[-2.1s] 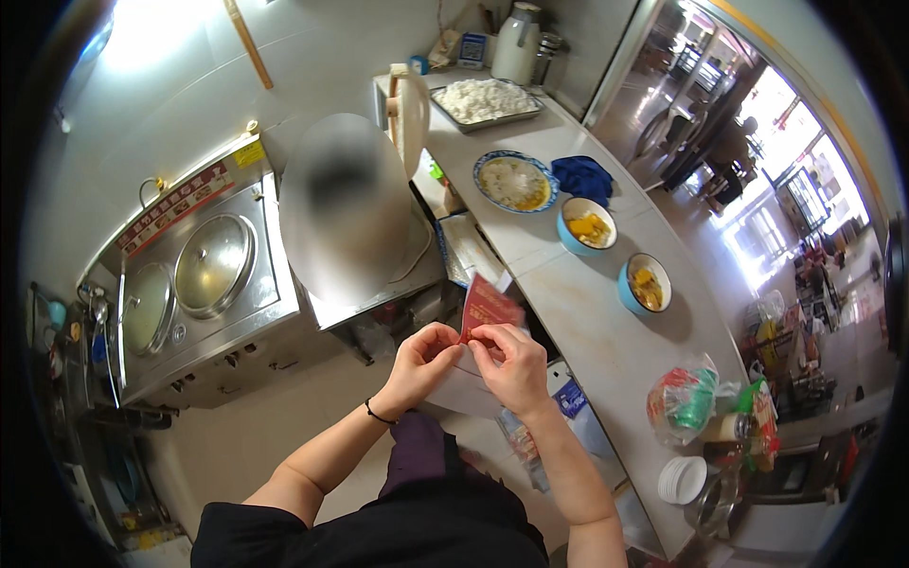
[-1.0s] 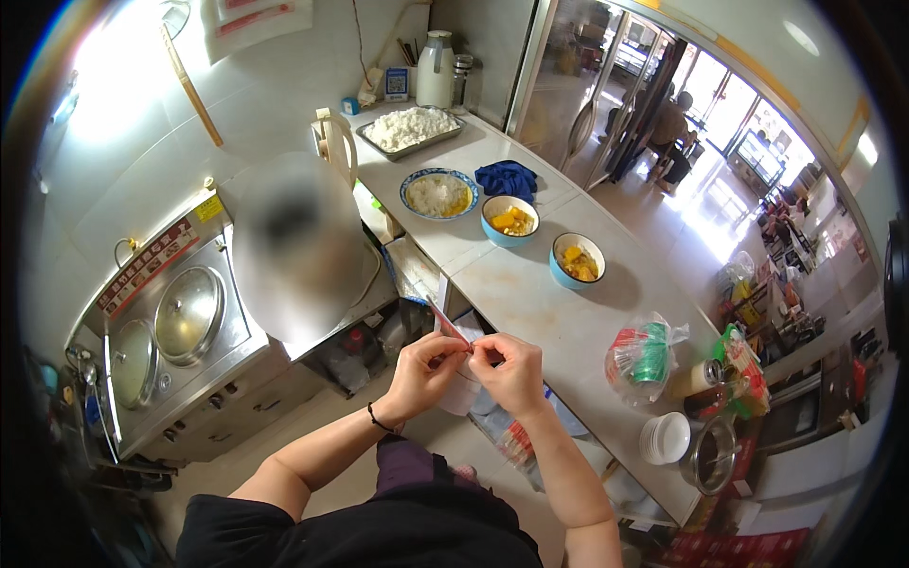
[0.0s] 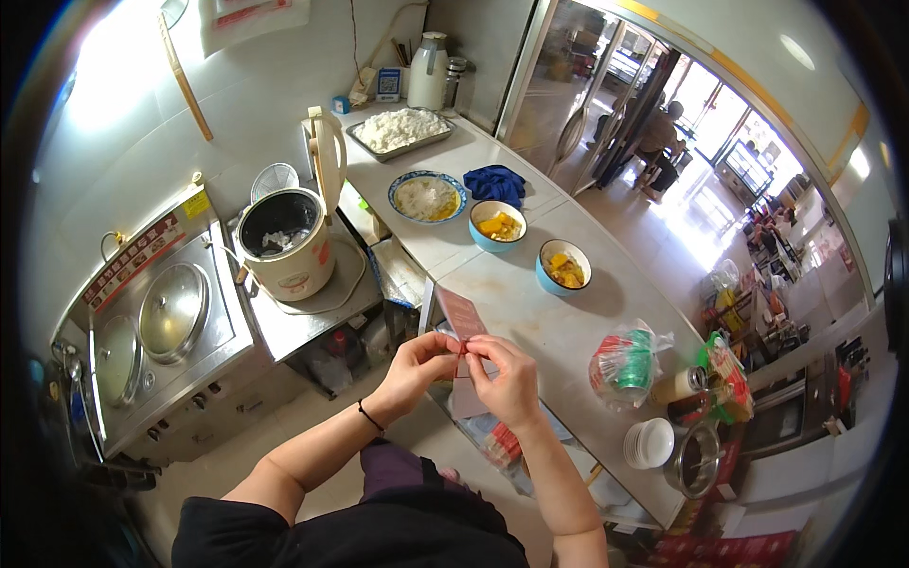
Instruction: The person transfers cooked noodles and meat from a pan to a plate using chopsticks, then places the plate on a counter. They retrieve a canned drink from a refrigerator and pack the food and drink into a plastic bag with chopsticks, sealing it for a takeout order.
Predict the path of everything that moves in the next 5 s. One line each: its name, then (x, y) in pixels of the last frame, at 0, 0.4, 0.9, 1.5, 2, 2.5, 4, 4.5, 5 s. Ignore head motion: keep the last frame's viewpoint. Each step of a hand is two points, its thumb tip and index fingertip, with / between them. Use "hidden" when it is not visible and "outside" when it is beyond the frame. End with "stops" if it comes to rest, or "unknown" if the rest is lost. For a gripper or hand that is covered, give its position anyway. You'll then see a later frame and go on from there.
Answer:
red and white sticker sheet: (463, 338) (467, 335) (456, 310) (469, 299) (473, 298) (471, 297) (420, 329) (373, 298) (383, 285)
red sealing sticker with white back: hidden hidden hidden hidden hidden hidden (479, 338) (471, 355) (487, 359)
left hand: (453, 354)/(457, 350) (442, 340)/(447, 341) (451, 350)/(464, 339) (474, 354)/(481, 346) (479, 354)/(486, 347) (482, 352)/(491, 345) (381, 325)/(386, 328) (341, 292)/(348, 295) (360, 269)/(364, 279)
right hand: (472, 355)/(472, 347) (469, 368)/(463, 357) (473, 354)/(475, 344) (488, 356)/(491, 349) (492, 357)/(494, 352) (494, 353)/(496, 348) (513, 342)/(501, 340) (499, 351)/(493, 355) (515, 363)/(506, 365)

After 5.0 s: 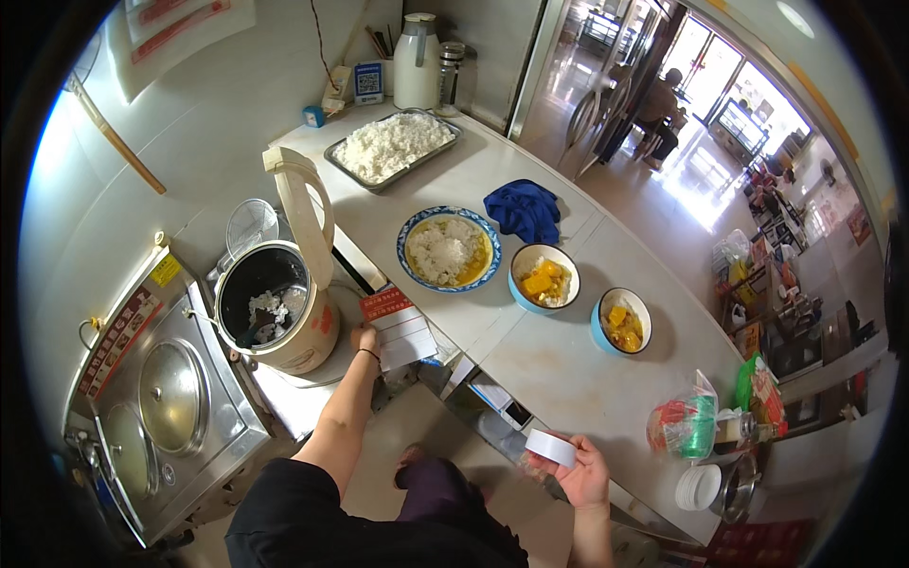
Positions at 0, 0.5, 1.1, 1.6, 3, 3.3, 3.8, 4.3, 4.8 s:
red and white sticker sheet: (398, 328) (420, 347) stops
red sealing sticker with white back: (550, 447) (619, 477) (741, 405) (712, 366) hidden hidden (700, 393) (700, 396) (692, 395)
clear plastic takeout bag with food and green can: (685, 425) (685, 425) (681, 418) (668, 404) (680, 415) (676, 409) (670, 401) (665, 409) (671, 409)
left hand: (368, 314)/(374, 322) (537, 378)/(538, 348) (711, 378)/(716, 373) (714, 375)/(743, 361) (711, 361)/(700, 351) (705, 360)/(693, 354) (699, 336)/(690, 342) (695, 343)/(692, 345) (709, 362)/(697, 360)
right hand: (580, 450)/(571, 453) (643, 484)/(627, 466) (743, 413)/(746, 395) (716, 371)/(712, 359) (708, 403)/(713, 388) (700, 410)/(708, 392) (698, 407)/(705, 391) (699, 407)/(706, 396) (678, 410)/(694, 395)

